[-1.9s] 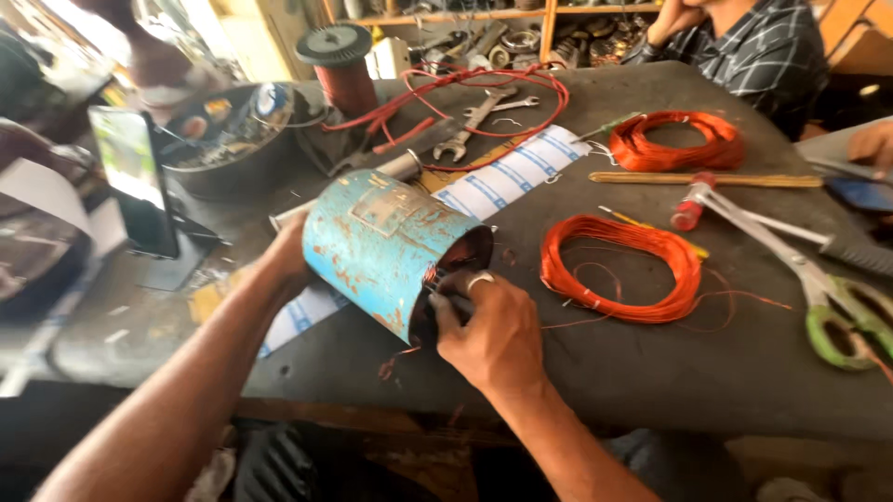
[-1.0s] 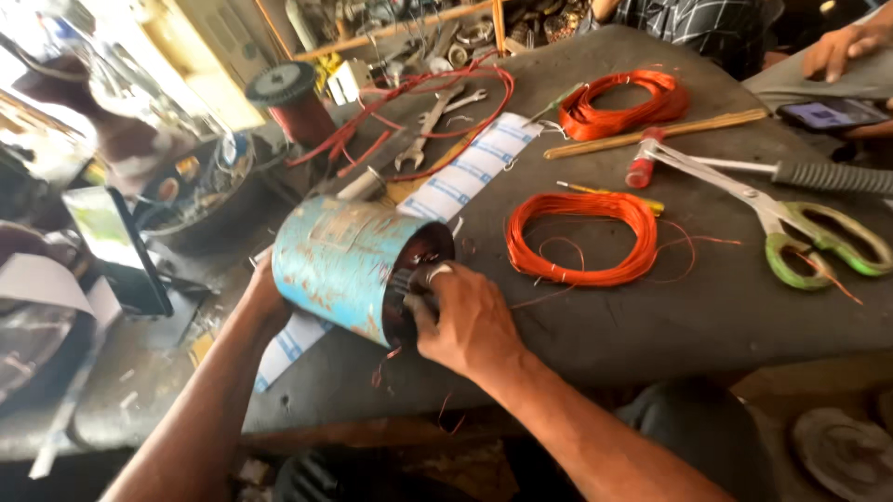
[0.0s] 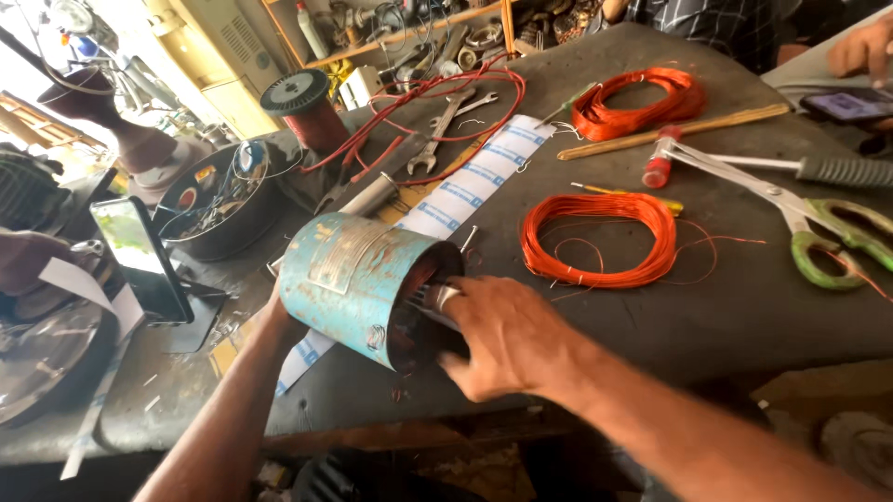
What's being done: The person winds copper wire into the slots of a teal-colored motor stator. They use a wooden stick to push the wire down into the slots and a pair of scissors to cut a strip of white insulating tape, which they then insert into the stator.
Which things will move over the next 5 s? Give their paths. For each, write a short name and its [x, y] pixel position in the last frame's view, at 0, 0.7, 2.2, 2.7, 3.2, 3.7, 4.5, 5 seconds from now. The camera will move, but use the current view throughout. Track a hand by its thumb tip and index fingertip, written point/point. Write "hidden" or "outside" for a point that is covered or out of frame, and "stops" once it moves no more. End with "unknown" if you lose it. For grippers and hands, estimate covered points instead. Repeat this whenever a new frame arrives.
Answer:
teal motor stator: [368, 289] [380, 276] [397, 261] [379, 266] [383, 270] [382, 266] [416, 237] [419, 219]
left hand: [325, 269]/[333, 256] [345, 262]/[353, 249] [346, 217]/[366, 209] [349, 236]/[363, 224] [351, 257]/[358, 242] [336, 254]/[344, 237] [371, 234]/[374, 208] [394, 223]/[409, 206]
right hand: [447, 358]/[442, 305] [429, 360]/[453, 314] [450, 323]/[443, 304] [433, 342]/[431, 304] [435, 361]/[458, 314] [448, 336]/[455, 296] [454, 282]/[458, 261] [441, 301]/[453, 270]

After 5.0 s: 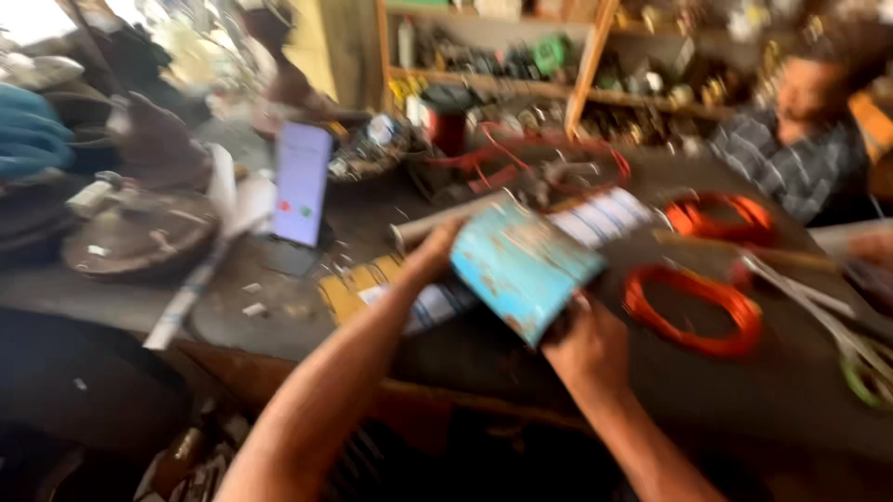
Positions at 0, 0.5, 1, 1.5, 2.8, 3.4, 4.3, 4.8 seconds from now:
teal motor stator: [526, 268] [523, 295] [528, 289] [525, 286] [533, 302] [519, 294] [485, 293] [471, 285]
black smartphone: [301, 185] [301, 185] [301, 185] [305, 204] hidden hidden hidden hidden
left hand: [485, 263]/[498, 254] [365, 264]/[346, 251] [362, 284]/[305, 234] [327, 246]/[227, 189] [612, 413]/[612, 338] [451, 276]/[460, 263] [444, 264]/[453, 256] [454, 261]/[458, 255]
right hand: [549, 339]/[570, 317] [550, 343]/[558, 330] [552, 341]/[563, 328] [550, 338]/[558, 323] [559, 353]/[570, 336] [585, 351]/[574, 327] [573, 365]/[569, 314] [625, 332]/[620, 316]

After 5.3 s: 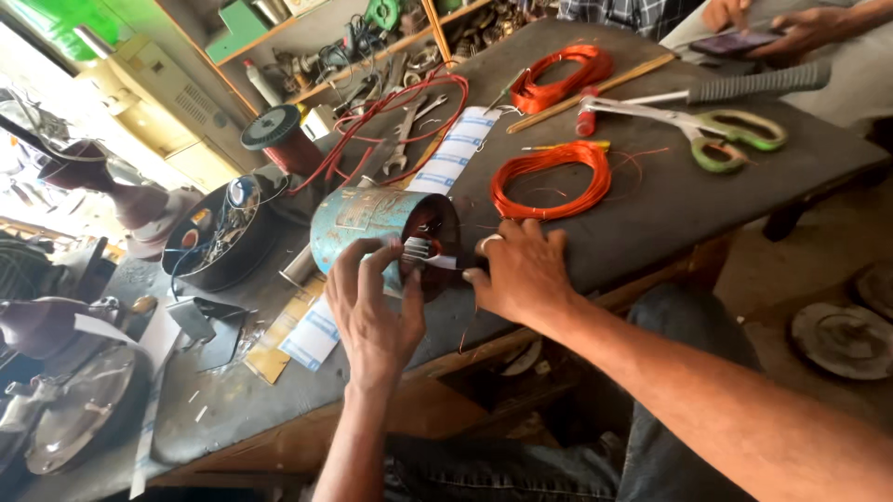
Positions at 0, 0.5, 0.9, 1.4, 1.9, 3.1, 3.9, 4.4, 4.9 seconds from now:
left hand: [415, 280]/[391, 247] [403, 251]/[393, 212] [410, 288]/[422, 266] [438, 301]/[442, 271] [439, 305]/[437, 267] [446, 294]/[438, 284] [447, 297]/[442, 283] [448, 299]/[445, 288] [285, 259]/[261, 256]
right hand: [470, 283]/[481, 256] [499, 282]/[487, 252] [504, 289]/[497, 282] [444, 272]/[456, 260] [455, 295]/[455, 282] [449, 276]/[462, 259] [448, 276]/[441, 267] [458, 288]/[442, 277] [459, 289]/[451, 267]

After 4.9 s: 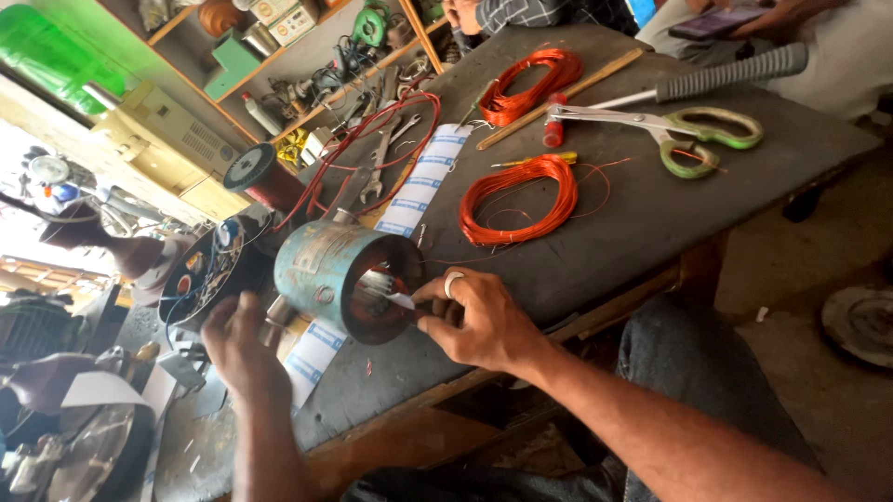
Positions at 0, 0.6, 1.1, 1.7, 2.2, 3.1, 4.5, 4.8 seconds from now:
teal motor stator: [347, 280] [341, 277] [348, 292] [319, 295] [344, 274] [360, 284] [372, 282] [367, 276]
thin metal rod: [421, 236] [421, 236] [437, 239] [442, 254] [446, 271] [437, 252] stops
left hand: [257, 302]/[239, 297] [305, 310]/[300, 302] [326, 341]/[306, 335] [304, 311]/[225, 270] [321, 265]/[258, 296] [356, 341]/[321, 343] [417, 337]/[404, 334] [425, 326]/[388, 319]
right hand: [429, 323]/[421, 299] [466, 276]/[453, 246] [441, 220]/[426, 218] [461, 208]/[462, 204] [477, 266]/[463, 250] [426, 309]/[406, 235] [431, 355]/[403, 321] [487, 275]/[477, 279]

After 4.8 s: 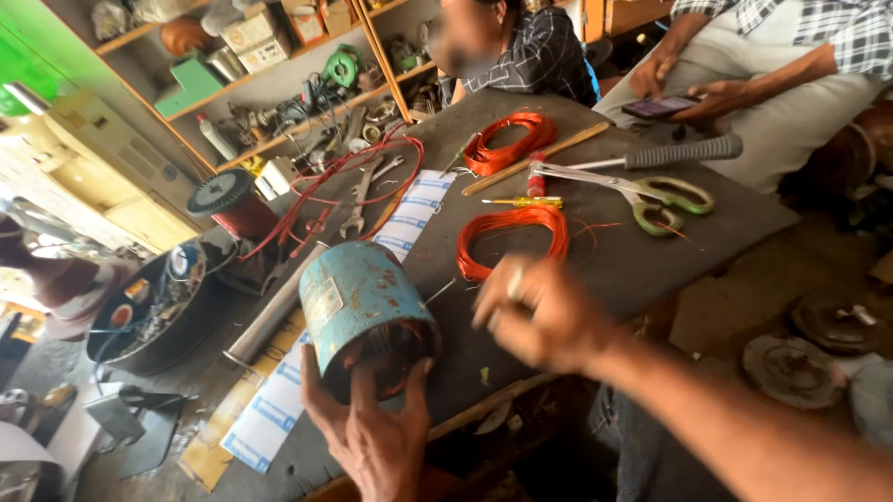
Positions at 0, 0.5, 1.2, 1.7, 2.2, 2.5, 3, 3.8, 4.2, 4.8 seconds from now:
teal motor stator: [367, 319] [372, 313] [368, 318] [346, 318] [338, 332] [346, 334] [340, 336] [331, 339] [337, 330] [348, 330]
flat wooden stick: [536, 158] [544, 161] [643, 196] [467, 472] [420, 415] [426, 449] [430, 497] [393, 430] [393, 422] outside
left hand: [425, 372]/[387, 365] [417, 375]/[388, 359] [414, 367]/[392, 366] [409, 386]/[398, 371] [409, 393]/[395, 382] [407, 399]/[392, 384] [409, 396]/[393, 383] [404, 402]/[401, 384] [405, 401]/[401, 392] [410, 395]/[397, 387]
right hand: [497, 320]/[485, 324] [584, 152]/[569, 129] [701, 210]/[665, 185] [482, 424]/[448, 370] [445, 396]/[408, 345] [454, 421]/[411, 365] [465, 453]/[406, 387] [430, 414]/[425, 379] [416, 402]/[403, 379] [475, 463]/[419, 398]

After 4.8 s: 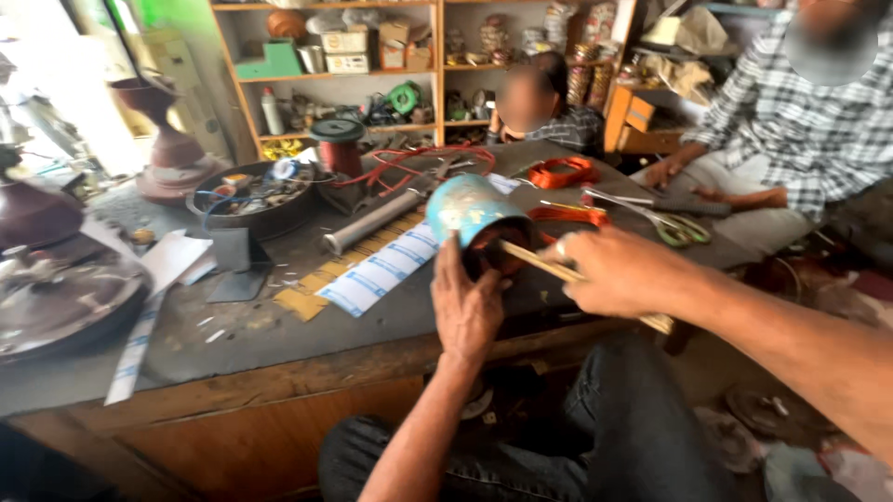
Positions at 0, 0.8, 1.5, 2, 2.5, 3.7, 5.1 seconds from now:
flat wooden stick: [583, 284] [545, 264] [585, 302] [558, 276] [569, 274] [559, 285] [545, 286]
right hand: [575, 293]/[534, 264] [542, 276]/[528, 273] [588, 307]/[557, 275] [561, 276]/[535, 265] [559, 275]/[525, 260] [562, 283]/[530, 274] [537, 280]/[532, 271]

